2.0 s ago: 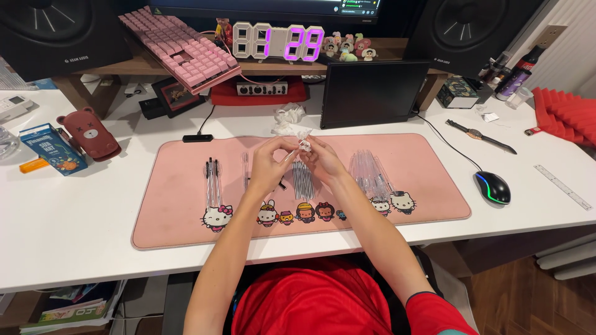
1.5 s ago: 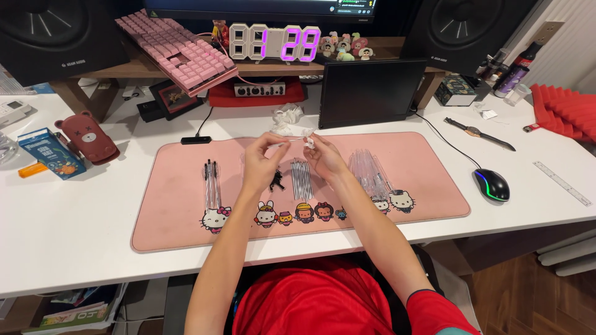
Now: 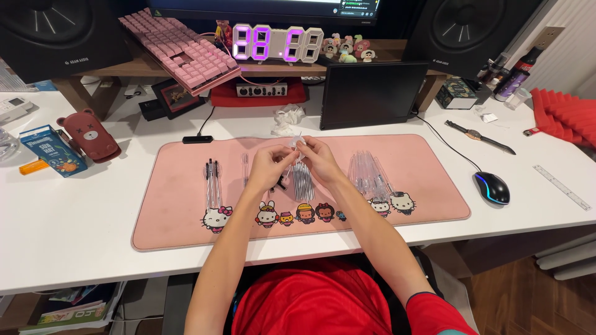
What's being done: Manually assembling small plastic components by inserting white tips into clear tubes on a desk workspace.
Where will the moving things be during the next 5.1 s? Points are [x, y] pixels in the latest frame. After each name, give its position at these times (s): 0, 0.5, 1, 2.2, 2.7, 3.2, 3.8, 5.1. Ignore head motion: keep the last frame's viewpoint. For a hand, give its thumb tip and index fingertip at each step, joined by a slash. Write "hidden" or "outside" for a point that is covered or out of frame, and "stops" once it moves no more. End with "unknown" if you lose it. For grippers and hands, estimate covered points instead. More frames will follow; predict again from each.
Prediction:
small crumpled white tissue: [298, 143] [303, 141] [308, 141] [310, 141] [292, 144] [301, 141] [308, 141] [320, 132]
right hand: [296, 142]/[291, 140] [304, 136]/[300, 134] [309, 133]/[305, 132] [312, 130]/[308, 133] [295, 142]/[290, 141] [303, 136]/[299, 137] [310, 134]/[308, 132] [321, 131]/[321, 130]

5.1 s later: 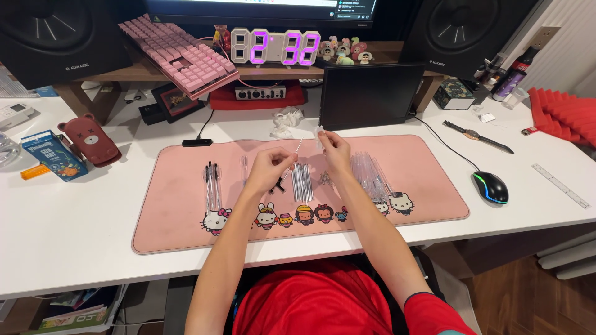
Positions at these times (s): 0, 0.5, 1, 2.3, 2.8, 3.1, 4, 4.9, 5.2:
thin white pen refill: [293, 156] [288, 152] [301, 153] [308, 152] [313, 144] [313, 143] [317, 142] [304, 148] [290, 161]
clear plastic pen barrel: [245, 169] [245, 169] hidden [270, 164] [277, 166] [277, 166] [281, 176] stops
left hand: [296, 158]/[298, 159] [290, 154]/[293, 155] [280, 149]/[278, 152] [273, 145]/[278, 148] [279, 153]/[285, 158] [279, 153]/[286, 157] [289, 162]/[294, 168] [290, 161]/[294, 166] [291, 160]/[297, 163]
right hand: [320, 133]/[320, 132] [305, 138]/[301, 135] [311, 134]/[306, 135] [318, 136]/[318, 129] [328, 132]/[328, 123] [328, 132]/[331, 124] [336, 128]/[340, 122] [315, 135]/[318, 128] [302, 144]/[303, 138]

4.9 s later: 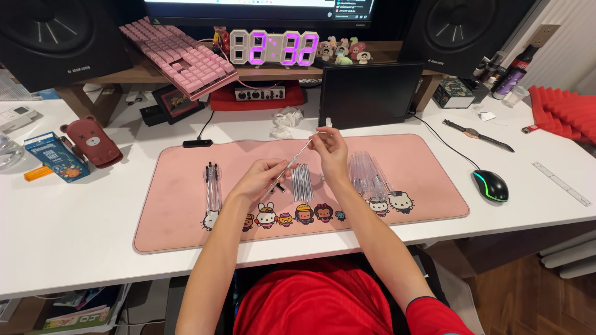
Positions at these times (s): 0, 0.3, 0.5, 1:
thin white pen refill: [304, 148] [289, 161] [284, 165] [281, 167]
right hand: [314, 136]/[318, 128] [301, 144]/[303, 139] [296, 146]/[296, 144] [296, 146]/[292, 146]

